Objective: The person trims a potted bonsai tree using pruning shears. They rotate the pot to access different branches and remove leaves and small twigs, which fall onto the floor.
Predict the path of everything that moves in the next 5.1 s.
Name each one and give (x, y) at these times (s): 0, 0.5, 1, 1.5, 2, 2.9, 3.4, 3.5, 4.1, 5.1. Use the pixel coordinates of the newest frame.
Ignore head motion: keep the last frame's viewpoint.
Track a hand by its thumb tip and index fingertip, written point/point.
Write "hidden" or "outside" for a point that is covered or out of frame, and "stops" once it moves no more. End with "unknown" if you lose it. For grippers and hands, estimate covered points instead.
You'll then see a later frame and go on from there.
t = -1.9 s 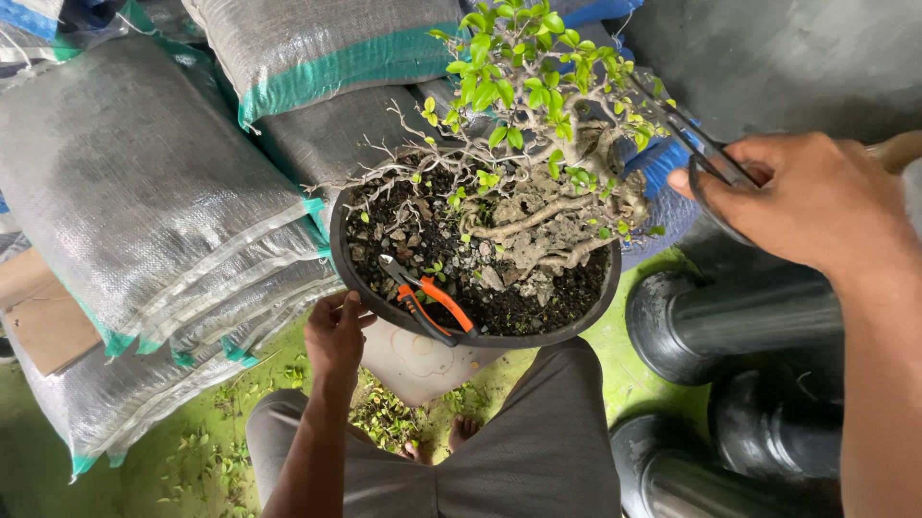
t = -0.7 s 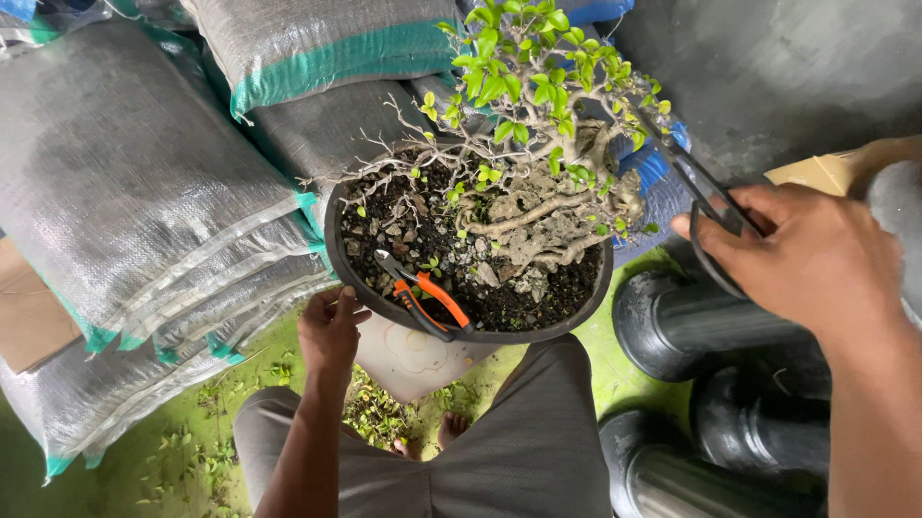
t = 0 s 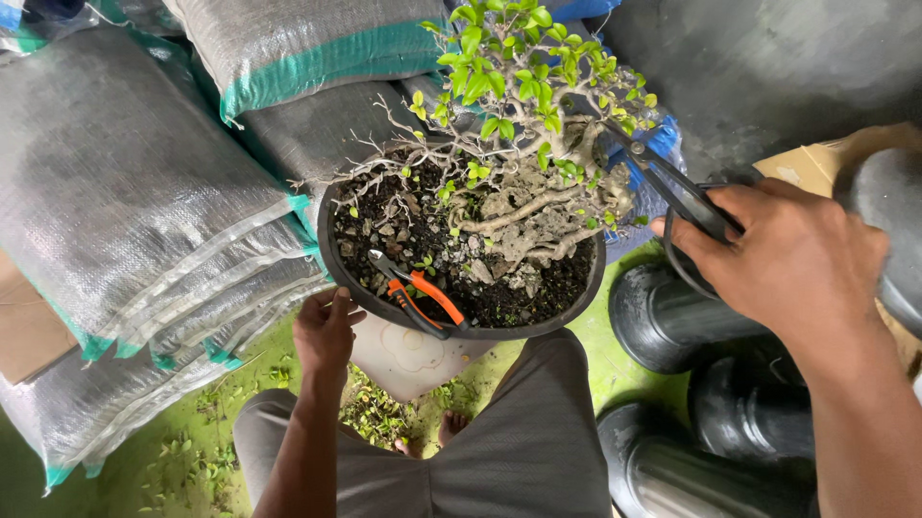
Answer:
black metal bonsai scissors: (677, 199) (740, 175) (711, 223) (692, 197) (654, 175) (678, 198) (687, 213) (682, 212) (677, 207) (692, 197)
left hand: (343, 291)/(346, 296) (343, 291)/(345, 296) (346, 297)/(361, 307) (380, 314)/(384, 322) stops
right hand: (676, 221)/(731, 238) (720, 188)/(763, 236) (696, 243)/(713, 270) (675, 208)/(705, 203) (637, 187)/(669, 182) (660, 220)/(711, 218) (679, 196)/(646, 227) (676, 201)/(641, 230) (672, 199)/(639, 224) (670, 208)/(733, 245)

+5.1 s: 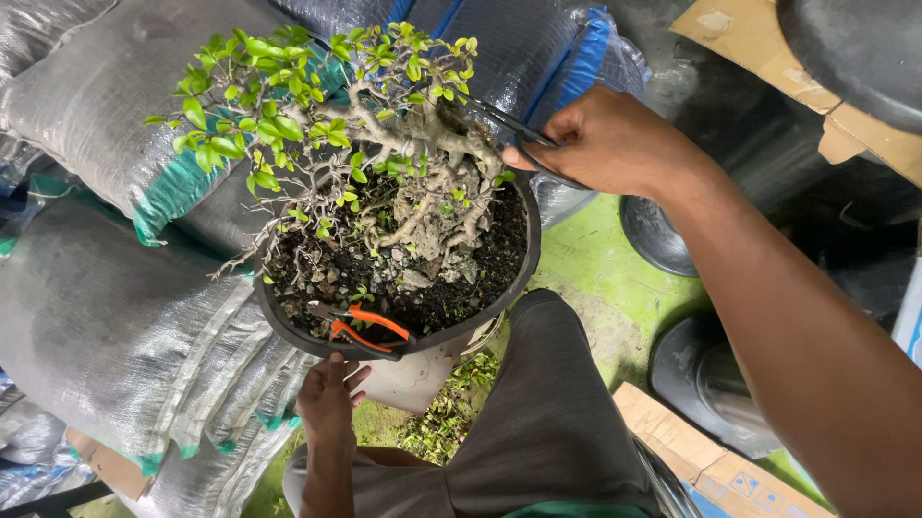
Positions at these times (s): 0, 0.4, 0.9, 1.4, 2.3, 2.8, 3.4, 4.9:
black metal bonsai scissors: (519, 135) (513, 140) (502, 141) (502, 139) (507, 134) (517, 127) (503, 116) (473, 120)
right hand: (509, 155)/(580, 168) (502, 161)/(575, 175) (480, 151)/(498, 190) (481, 134)/(497, 183) (475, 127)/(493, 182) (496, 161)/(570, 177) (508, 157)/(556, 112) (473, 143)/(535, 162)

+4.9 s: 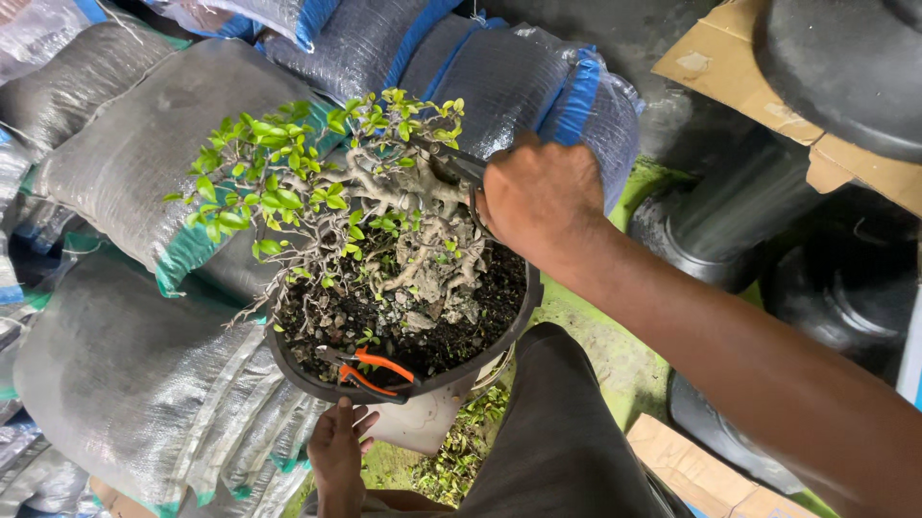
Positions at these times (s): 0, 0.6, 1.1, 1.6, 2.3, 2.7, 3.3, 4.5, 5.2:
black metal bonsai scissors: (468, 173) (508, 194) (572, 207) (583, 216) (570, 211) (570, 209) (570, 206) (582, 205) (556, 209)
bonsai tree in dark oval pot: (408, 278) (406, 278) (411, 286) (414, 299) stops
left hand: (344, 399)/(357, 411) (344, 399)/(354, 402) (310, 368)/(319, 373) (297, 370)/(297, 380) (399, 343)/(373, 327) (517, 319)/(496, 265) (512, 259)/(482, 204) (510, 300)/(483, 234) (344, 485)/(348, 453)
right hand: (469, 193)/(529, 207) (503, 215)/(549, 215) (566, 232)/(602, 214) (607, 243)/(661, 213) (590, 245)/(621, 195) (593, 231)/(620, 193) (616, 196)/(621, 208) (612, 221)/(642, 187) (620, 198)/(624, 223)

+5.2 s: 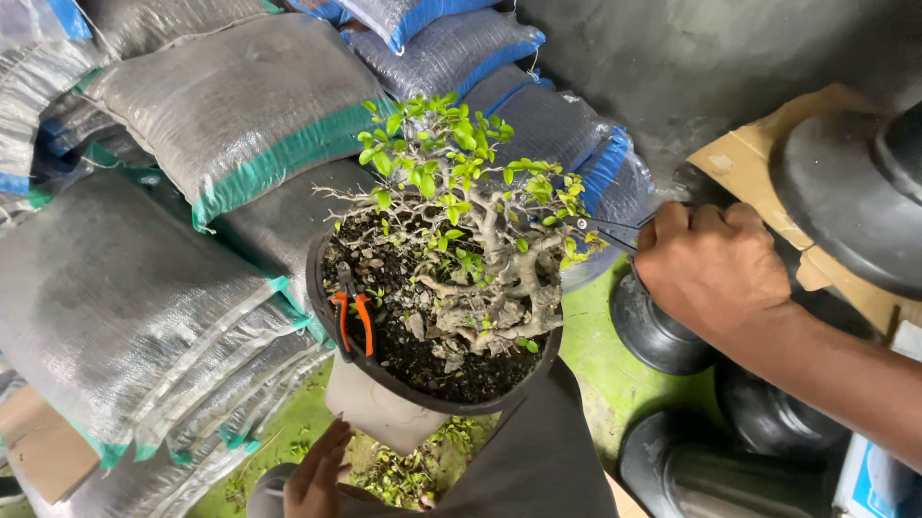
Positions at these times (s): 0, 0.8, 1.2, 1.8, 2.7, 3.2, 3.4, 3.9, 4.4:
black metal bonsai scissors: (619, 235) (636, 223) (640, 239) (647, 234) (613, 221) (594, 209) (592, 211) (598, 206) (698, 250)
left hand: (336, 450)/(341, 422) (331, 460)/(336, 448) stops
right hand: (678, 237)/(675, 259) (645, 235)/(701, 223) (621, 268)/(708, 277) (596, 246)/(685, 280) (595, 251)/(684, 226) (604, 231)/(656, 207) (600, 235)/(656, 213) (608, 227)/(657, 205) (691, 276)/(782, 292)

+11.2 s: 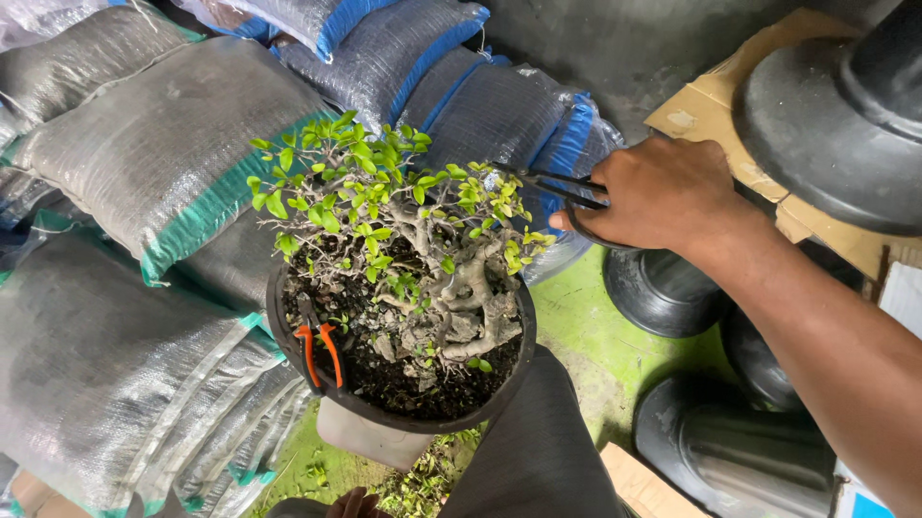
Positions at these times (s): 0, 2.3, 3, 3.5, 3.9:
black metal bonsai scissors: (569, 191) (612, 161) (558, 364) (559, 379) (569, 337)
right hand: (559, 215)/(611, 208) (584, 170)/(643, 209) (536, 347)/(545, 361) (531, 361)/(546, 375) (543, 327)/(558, 337)

